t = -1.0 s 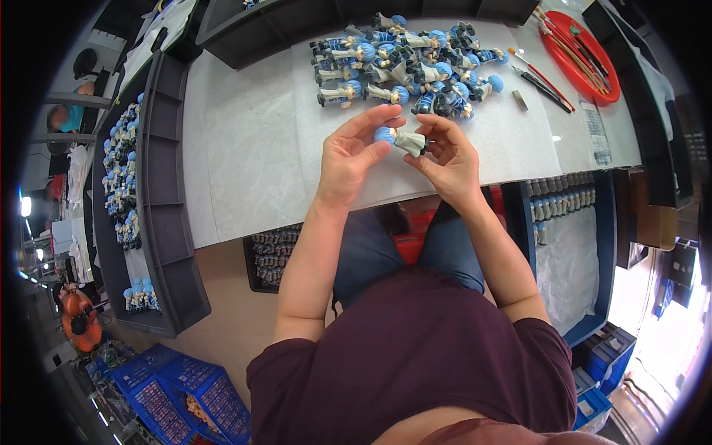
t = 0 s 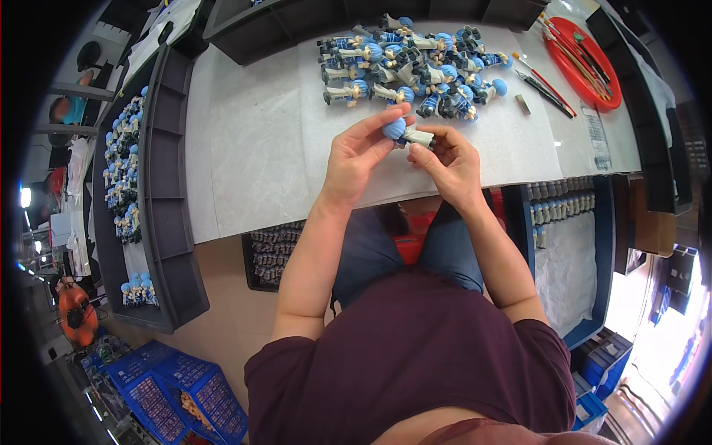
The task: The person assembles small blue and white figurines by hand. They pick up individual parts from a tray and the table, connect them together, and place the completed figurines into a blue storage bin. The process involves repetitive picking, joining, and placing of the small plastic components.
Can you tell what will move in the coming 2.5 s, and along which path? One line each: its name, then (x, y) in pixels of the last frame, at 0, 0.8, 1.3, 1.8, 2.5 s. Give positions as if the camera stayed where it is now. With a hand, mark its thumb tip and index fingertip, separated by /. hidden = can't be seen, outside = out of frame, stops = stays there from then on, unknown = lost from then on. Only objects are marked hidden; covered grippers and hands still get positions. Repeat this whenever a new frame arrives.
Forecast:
blue-haired figurine with pale cape: (408, 135) (405, 137) (553, 177) (545, 233) hidden
left hand: (394, 139)/(397, 108) (390, 128)/(389, 119) (391, 145)/(390, 134) (387, 140)/(386, 129) (404, 155)/(403, 141)
right hand: (413, 150)/(415, 129) (423, 148)/(421, 131) (547, 194)/(559, 187) (546, 237)/(548, 238) (543, 123)/(549, 108)

